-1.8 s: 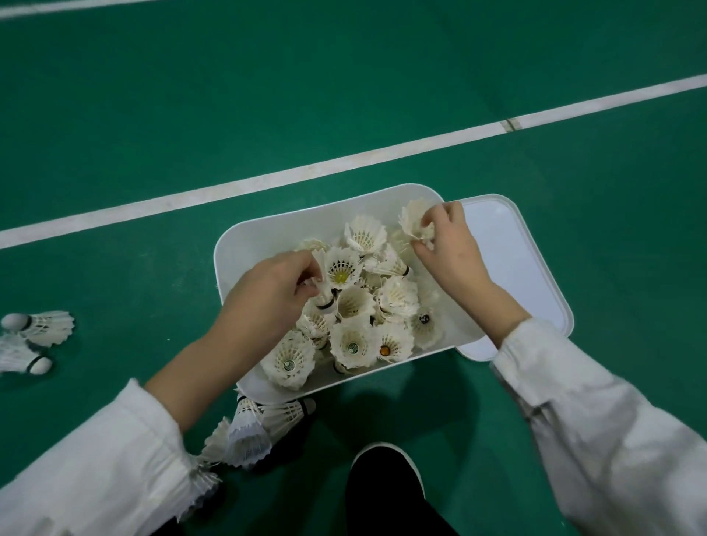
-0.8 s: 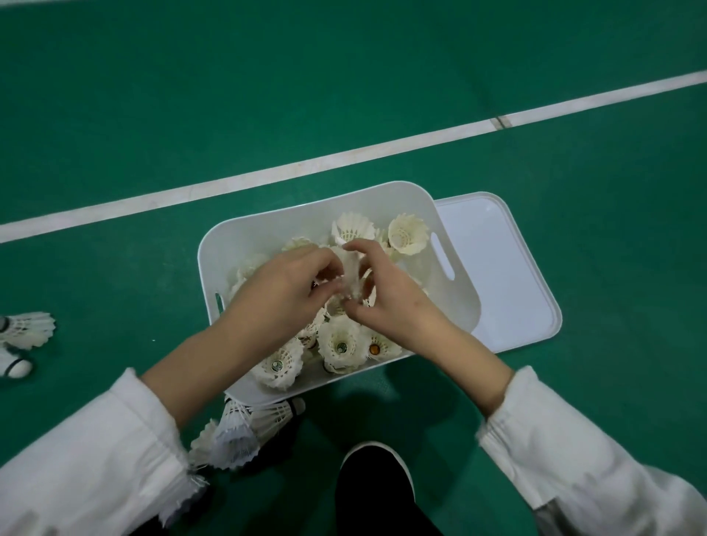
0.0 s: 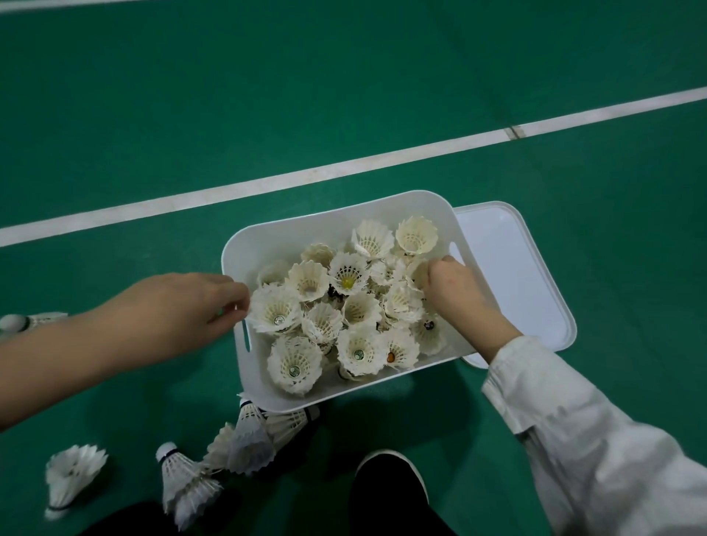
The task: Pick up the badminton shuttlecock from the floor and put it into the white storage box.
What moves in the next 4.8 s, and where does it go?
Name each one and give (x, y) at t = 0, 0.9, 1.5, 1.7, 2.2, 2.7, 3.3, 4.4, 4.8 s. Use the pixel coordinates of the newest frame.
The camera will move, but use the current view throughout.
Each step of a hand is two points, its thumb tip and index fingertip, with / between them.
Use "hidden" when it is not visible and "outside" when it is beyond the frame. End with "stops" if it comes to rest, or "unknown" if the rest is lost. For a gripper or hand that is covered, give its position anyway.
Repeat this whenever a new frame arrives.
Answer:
white feather shuttlecock: (73, 477) (73, 477) (82, 469) (68, 456) (56, 415) (64, 393) outside (264, 246) (248, 263)
white feather shuttlecock: (192, 497) (192, 497) (188, 506) (156, 511) (118, 427) (97, 424) outside (282, 279) (333, 284)
white shuttlecock with purple sticker: (177, 469) (177, 469) (166, 478) (145, 483) (127, 410) (120, 415) (178, 299) (301, 366) (301, 366)
left hand: (249, 309)/(251, 310) (15, 420)/(21, 421) (74, 475)/(78, 467) (71, 463)/(65, 468) (82, 443)/(85, 423) (76, 407)/(82, 406) outside (268, 239)/(255, 252) (268, 231)/(265, 231)
right hand: (440, 276)/(432, 281) (130, 406)/(128, 394) (159, 508)/(158, 471) (116, 493)/(144, 458) (103, 397)/(127, 398) (84, 397)/(114, 398) (183, 286)/(181, 284) (284, 299)/(271, 261) (332, 289)/(335, 287)

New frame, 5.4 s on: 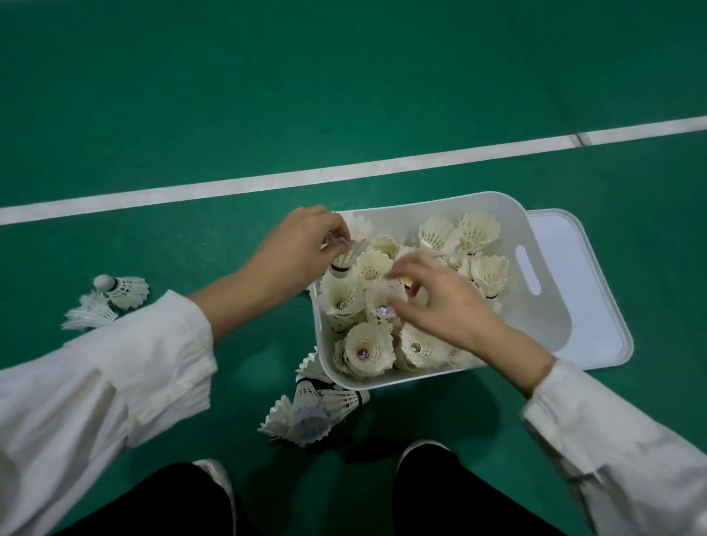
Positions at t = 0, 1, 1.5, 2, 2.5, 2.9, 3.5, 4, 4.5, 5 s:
white feather shuttlecock: (350, 241) (334, 262) hidden hidden hidden hidden hidden hidden hidden hidden
frayed white shuttlecock: (91, 314) (91, 314) (91, 314) (91, 314) (85, 331) (96, 324) (178, 349) (163, 359) (191, 372) (187, 381)
cream feather shuttlecock: (124, 291) (124, 291) (124, 291) (124, 291) (118, 293) (153, 308) (230, 372) (216, 368) (235, 410) (233, 402)
cream feather shuttlecock: (277, 419) (277, 419) (277, 419) (277, 419) (277, 419) (277, 419) (276, 423) (267, 389) (236, 361) (272, 386)
left hand: (348, 239)/(348, 239) (226, 359)/(230, 357) (144, 342)/(151, 339) (67, 315)/(50, 303) (75, 334)/(72, 335) (93, 332)/(106, 327) (197, 384)/(195, 378) (188, 384)/(179, 386) (180, 426)/(187, 419) (198, 417)/(189, 419)
right hand: (385, 295)/(380, 273) (337, 271)/(346, 277) (201, 307)/(210, 300) (122, 302)/(118, 285) (130, 293)/(108, 288) (154, 314)/(153, 311) (266, 416)/(263, 394) (255, 396)/(263, 388) (238, 368)/(234, 366) (289, 410)/(276, 400)

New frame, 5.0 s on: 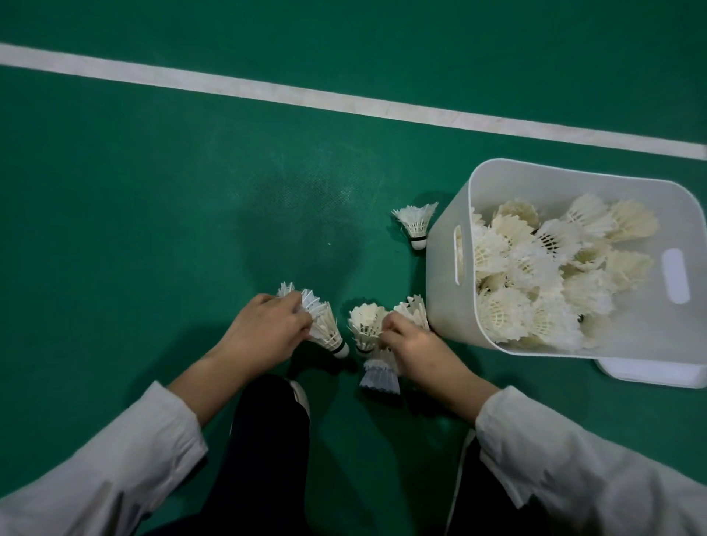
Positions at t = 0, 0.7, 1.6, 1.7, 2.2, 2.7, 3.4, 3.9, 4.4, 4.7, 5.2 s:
frayed white shuttlecock: (298, 300) (293, 301) (265, 214) (297, 174) (533, 139) (505, 150) (501, 177) (507, 186) (469, 185) (467, 174) (533, 229)
cream feather shuttlecock: (327, 330) (322, 330) (305, 255) (335, 227) (531, 206) (520, 209) (523, 231) (543, 229) (551, 172) (484, 199) (493, 198)
cream feather shuttlecock: (367, 325) (374, 307) (391, 200) (453, 162) (591, 191) hidden hidden hidden hidden hidden hidden
white plastic shuttlecock: (380, 377) (380, 363) (397, 263) (468, 228) (588, 250) (557, 231) (528, 200) stops
left hand: (303, 337)/(295, 337) (309, 331)/(304, 325) (274, 263)/(265, 257) (304, 232)/(293, 226) (539, 184)/(520, 177) (520, 191)/(506, 189) (523, 216)/(504, 212) (538, 229)/(522, 223) (483, 188)/(488, 172) (469, 195)/(471, 190) (553, 230)/(556, 219)
right hand: (394, 353)/(380, 340) (381, 339)/(377, 324) (393, 233)/(395, 231) (469, 189)/(469, 193) (603, 223)/(608, 232) (577, 212)/(567, 214) (574, 198)/(570, 183) (537, 245)/(539, 197) (557, 188)/(546, 191) (482, 216)/(479, 220) (546, 247)/(546, 224)

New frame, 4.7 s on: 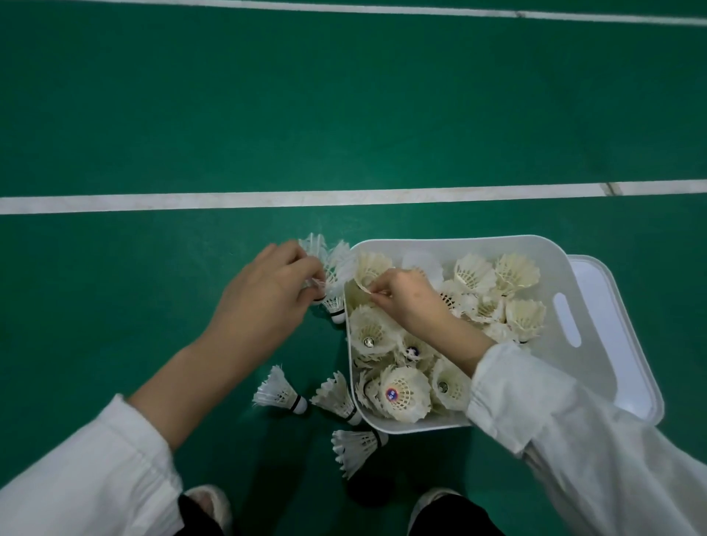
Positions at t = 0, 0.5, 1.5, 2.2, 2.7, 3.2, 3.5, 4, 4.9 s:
frayed white shuttlecock: (325, 263) (384, 306) (423, 307) (407, 301) stops
white shuttlecock with black band: (279, 391) (279, 391) (285, 392) (284, 469) (289, 449) (231, 403) (300, 382) (313, 327) (382, 383)
white feather shuttlecock: (336, 398) (336, 398) (336, 398) (336, 398) (314, 398) (270, 348) (356, 338) (361, 267) (428, 334)
white feather shuttlecock: (357, 450) (357, 450) (357, 450) (353, 440) (332, 444) (302, 404) (424, 338) (381, 348) hidden
left hand: (320, 285)/(321, 280) (383, 312)/(388, 300) (282, 383)/(267, 361) (312, 417)/(310, 379) (311, 399)/(304, 399) (260, 363)/(245, 360) (348, 337)/(326, 329) (348, 266)/(335, 264) (430, 335)/(412, 330)
right hand: (368, 291)/(371, 293) (387, 325)/(384, 304) (411, 323)/(407, 303) (362, 486)/(363, 477) (346, 466)/(355, 477) (363, 439)/(337, 436) (434, 360)/(423, 351) (397, 346)/(388, 352) (438, 340)/(436, 301)

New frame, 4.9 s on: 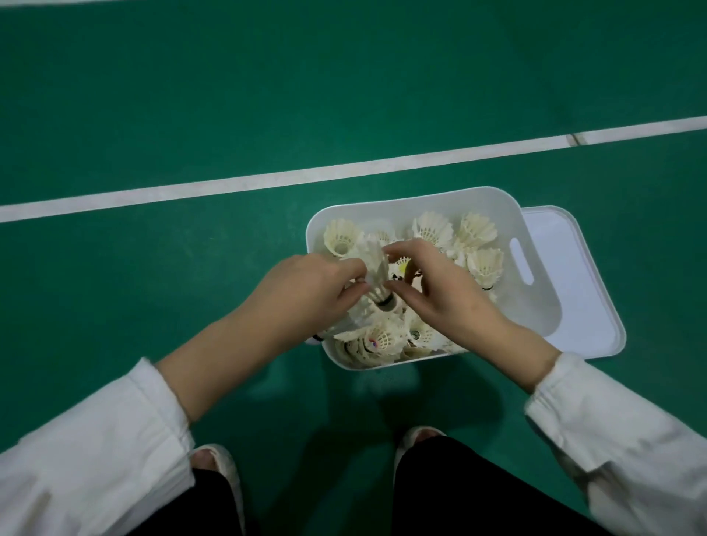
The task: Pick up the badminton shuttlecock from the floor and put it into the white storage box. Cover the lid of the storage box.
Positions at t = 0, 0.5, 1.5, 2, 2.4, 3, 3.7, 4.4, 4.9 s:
white storage box lid: (574, 282) (574, 282) (574, 282) (574, 282) (574, 282) (574, 282) (574, 282) (553, 291) (631, 281)
white shuttlecock with black band: (337, 323) (411, 257) (384, 298) hidden hidden hidden hidden hidden hidden
white feather shuttlecock: (376, 276) (444, 238) hidden hidden hidden hidden hidden hidden hidden
frayed white shuttlecock: (301, 268) (301, 268) (301, 268) (301, 268) (315, 251) (301, 219) (468, 299) (470, 320) (470, 320)
left hand: (374, 276)/(363, 275) (422, 270)/(410, 243) (366, 283)/(365, 282) (252, 280)/(259, 278) (286, 271)/(291, 257) (291, 237)/(291, 238) (472, 304)/(463, 287) (518, 371)/(525, 363) (623, 332)/(623, 318)
right hand: (388, 283)/(382, 248) (449, 263)/(458, 266) (418, 265)/(413, 266) (274, 300)/(270, 288) (290, 262)/(294, 246) (323, 255)/(311, 238) (504, 303)/(491, 285) (552, 372)/(548, 358) (654, 340)/(652, 316)

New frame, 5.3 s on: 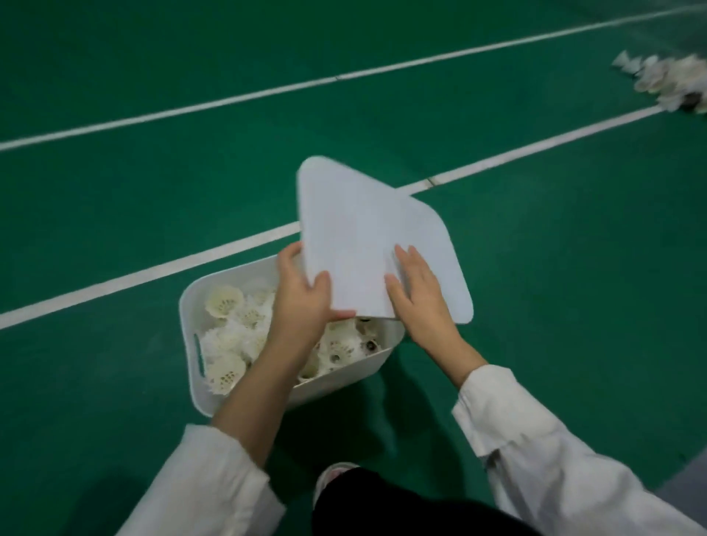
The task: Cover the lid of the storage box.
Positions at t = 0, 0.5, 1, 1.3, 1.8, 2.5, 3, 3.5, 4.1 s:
white storage box lid: (378, 245) (290, 299) (299, 308) (301, 308) (314, 293) (297, 316) (297, 320) (301, 325) (306, 329)
left hand: (323, 269)/(304, 240) (188, 354)/(182, 359) (199, 346)/(181, 325) (202, 347)/(189, 330) (220, 329)/(180, 326) (192, 356)/(193, 333) (193, 347)/(187, 336) (185, 281)/(193, 284) (219, 298)/(225, 278)
right hand: (389, 273)/(400, 243) (355, 297)/(390, 278) (359, 311)/(391, 291) (375, 299)/(392, 292) (409, 283)/(410, 271) (385, 300)/(390, 293) (388, 304)/(393, 294) (310, 251)/(317, 231) (290, 255)/(303, 235)

